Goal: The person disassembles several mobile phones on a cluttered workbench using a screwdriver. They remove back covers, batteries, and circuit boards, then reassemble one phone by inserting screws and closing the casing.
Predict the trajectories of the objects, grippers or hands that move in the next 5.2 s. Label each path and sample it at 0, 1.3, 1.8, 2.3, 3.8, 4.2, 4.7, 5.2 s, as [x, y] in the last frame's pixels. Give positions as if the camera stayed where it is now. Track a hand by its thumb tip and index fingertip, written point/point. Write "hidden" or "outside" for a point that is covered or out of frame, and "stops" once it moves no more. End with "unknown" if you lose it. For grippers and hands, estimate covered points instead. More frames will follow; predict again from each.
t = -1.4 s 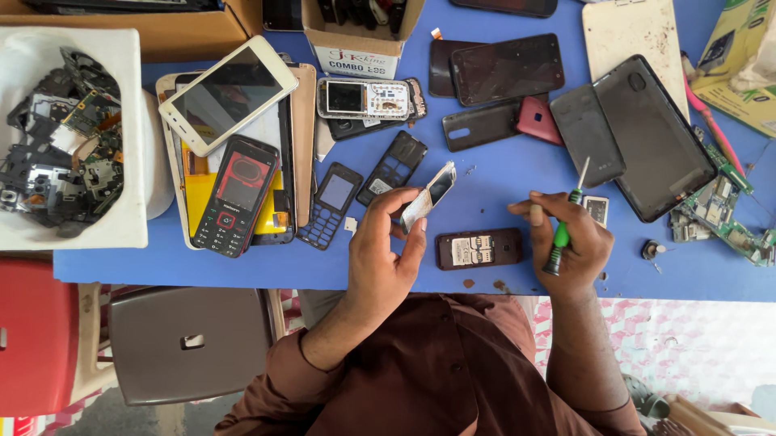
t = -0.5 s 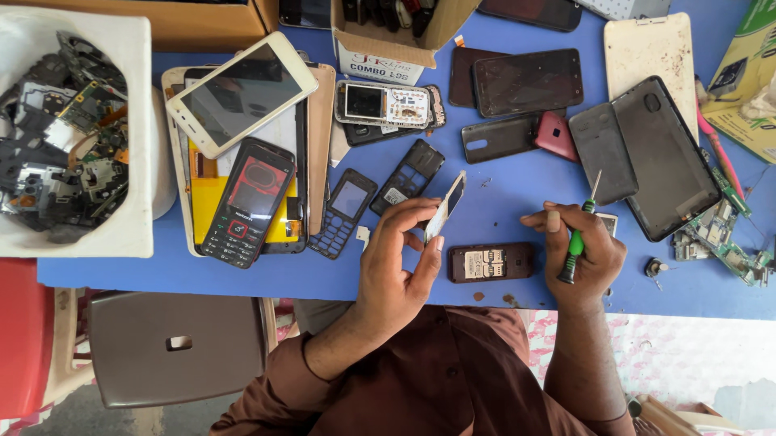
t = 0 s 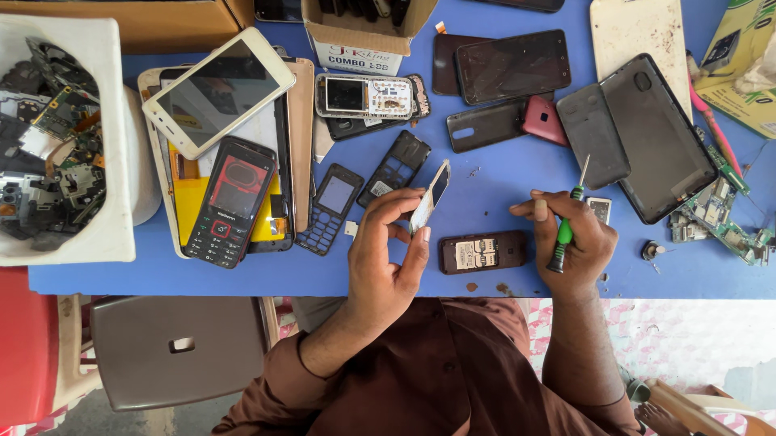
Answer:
white phone circuit board with screen: [430, 197] [426, 203] [430, 195] [429, 189] [437, 223] [440, 225] [441, 225] [452, 235]
green and black screwdriver: [569, 220] [565, 223] [563, 223] [573, 226] [559, 260] [565, 254] [636, 253] [618, 254]
maroon phone with open back: [483, 252] [483, 252] [483, 252] [483, 252] [495, 236] [495, 235] [495, 229] [495, 229]
left hand: [425, 228]/[413, 200] [416, 232]/[407, 198] [404, 223]/[386, 182] [407, 223]/[393, 185] [437, 259]/[414, 246] [431, 258]/[415, 246] [424, 259]/[417, 259] [426, 268]/[429, 262]
right hand: [542, 197]/[542, 202] [536, 197]/[538, 202] [536, 202]/[537, 205] [545, 202]/[547, 201] [500, 263]/[531, 245] [509, 263]/[538, 235] [643, 263]/[606, 229] [622, 255]/[589, 228]

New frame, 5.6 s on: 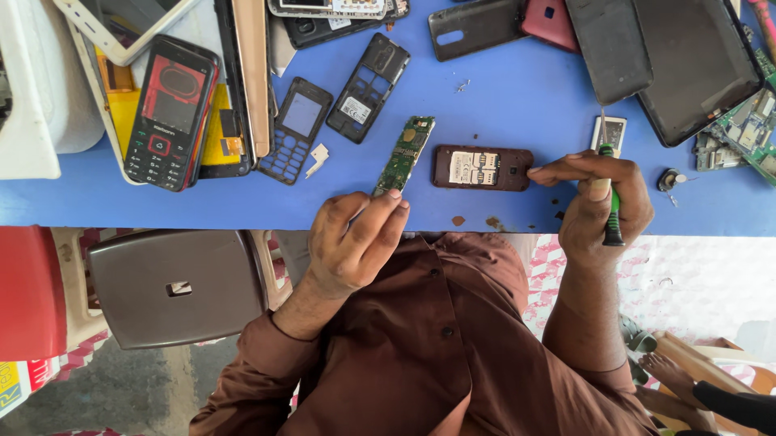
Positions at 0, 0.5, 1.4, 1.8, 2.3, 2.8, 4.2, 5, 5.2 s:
white phone circuit board with screen: [404, 156] [395, 147] [388, 158] [388, 158] [388, 158] [388, 158] [418, 150] [399, 152] [402, 151]
green and black screwdriver: [609, 191] [607, 185] [615, 171] [605, 160] [587, 161] [580, 161] [551, 84] stops
black and red keypad phone: [172, 113] [172, 113] [172, 113] [179, 108] [122, 97] [138, 102] [157, 111] stops
left hand: [400, 204]/[399, 202] [399, 203]/[380, 189] [249, 190]/[195, 189] [208, 154]/[82, 95] [133, 155]/[46, 111] [174, 132]/[76, 105] [426, 185]/[403, 152] [396, 174]/[381, 156] [374, 165]/[369, 164]
right hand: [604, 182]/[577, 167] [596, 180]/[574, 162] [601, 162]/[592, 136] [586, 149]/[587, 120] [570, 145]/[567, 126] [557, 145]/[554, 130] [523, 79]/[536, 73] stops

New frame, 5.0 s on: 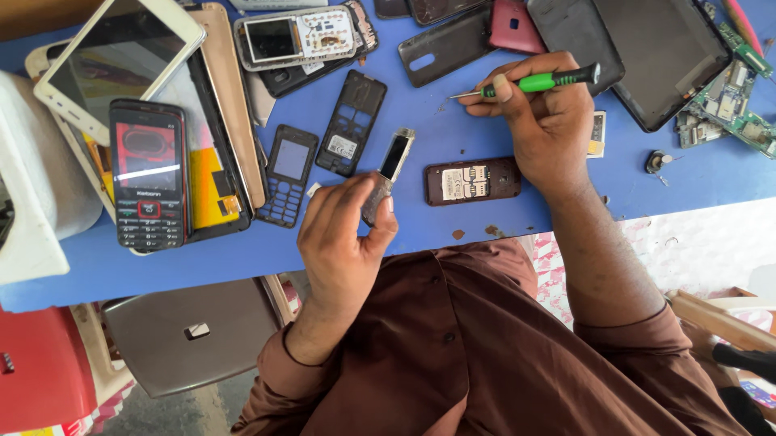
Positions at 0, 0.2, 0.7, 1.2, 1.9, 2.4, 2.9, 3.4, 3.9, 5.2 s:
white phone circuit board with screen: [388, 173] [390, 172] [385, 168] [381, 179] [371, 195] [389, 181] [390, 169] stops
left hand: [388, 195]/[371, 180] [366, 189]/[361, 188] [359, 187]/[357, 186] [348, 193]/[346, 177] [366, 210]/[355, 199] [385, 201]/[383, 196] [421, 217]/[395, 192] [430, 212]/[401, 179] [422, 207]/[391, 184] [411, 148]/[419, 132]
right hand: [503, 78]/[517, 76] [500, 79]/[514, 77] [502, 81]/[516, 77] [508, 80]/[550, 40] [514, 85]/[590, 38] [510, 85]/[601, 41] [507, 76]/[599, 19] [496, 78]/[574, 28] [501, 78]/[587, 27] [520, 79]/[611, 37]

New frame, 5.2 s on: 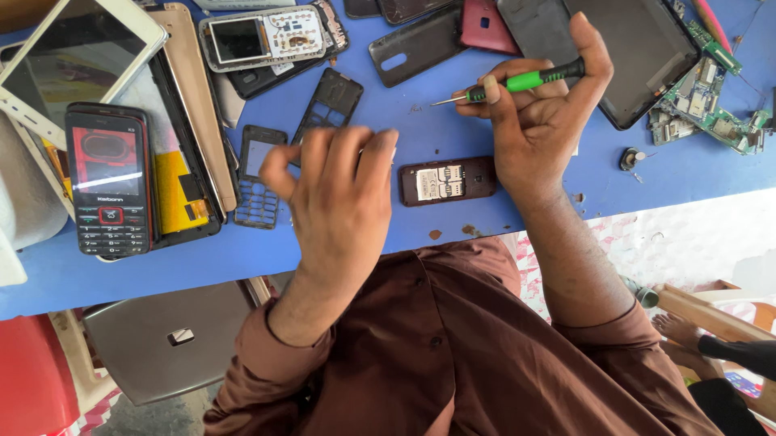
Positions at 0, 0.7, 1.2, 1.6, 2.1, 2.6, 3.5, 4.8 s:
green and black screwdriver: [517, 84] [556, 108] [574, 142] [574, 191] [576, 199] [593, 223] [610, 254] [607, 249]
left hand: [382, 152]/[388, 137] [421, 103]/[414, 113] [455, 134]/[445, 127] [455, 166]/[447, 146] [458, 173]/[457, 154] [461, 182]/[468, 157] [476, 216]/[484, 211] [474, 219]/[482, 215]
right hand: [493, 80]/[579, 37] [530, 99]/[634, 68] [541, 134]/[667, 105] [555, 182]/[614, 158] [553, 190]/[595, 168] [573, 214]/[692, 214] [593, 251]/[718, 260] [591, 245]/[709, 245]

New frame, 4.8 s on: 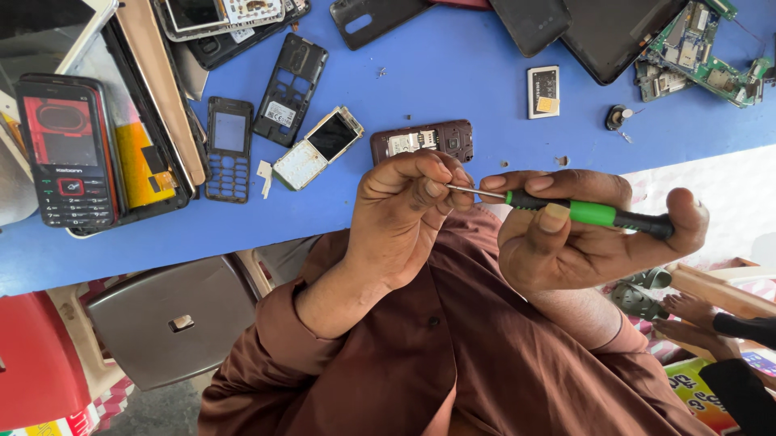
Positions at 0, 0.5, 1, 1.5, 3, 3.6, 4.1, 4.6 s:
green and black screwdriver: [575, 211] [570, 215] [574, 223] [589, 214] [598, 216] [593, 232] [593, 227] [598, 221]
left hand: [433, 187]/[441, 182] [427, 189]/[435, 179] [441, 194]/[443, 193] [463, 190]/[463, 180] [471, 192]/[483, 186] [463, 205]/[468, 193] [467, 203]/[469, 193] [470, 200]/[472, 189]
right hand: [556, 208]/[684, 200] [557, 213]/[675, 209] [553, 217]/[674, 223] [563, 202]/[677, 202] [576, 209]/[624, 192] [575, 216]/[679, 212] [574, 217]/[676, 210] [579, 217]/[672, 199]

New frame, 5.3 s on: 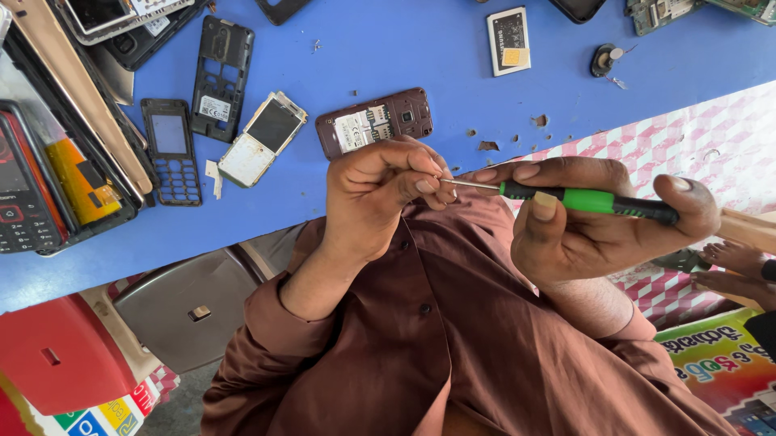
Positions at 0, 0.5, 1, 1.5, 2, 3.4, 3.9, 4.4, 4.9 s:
green and black screwdriver: [571, 199] [567, 197] [559, 189] [556, 184] [562, 181] [487, 143] [479, 146] [473, 146] [470, 146]
left hand: [431, 179]/[432, 168] [430, 176]/[437, 170] [428, 171]/[433, 168] [430, 168]/[430, 164] [445, 172]/[443, 166] [450, 175]/[428, 137] [450, 180]/[427, 136] [446, 173]/[425, 128] [433, 150]/[426, 126]
right hand: [543, 190]/[555, 184] [537, 183]/[559, 174] [526, 176]/[544, 178] [524, 178]/[544, 185] [523, 162]/[559, 171] [459, 130]/[501, 99] [453, 131]/[486, 106] [450, 134]/[482, 107] [447, 133]/[478, 110]

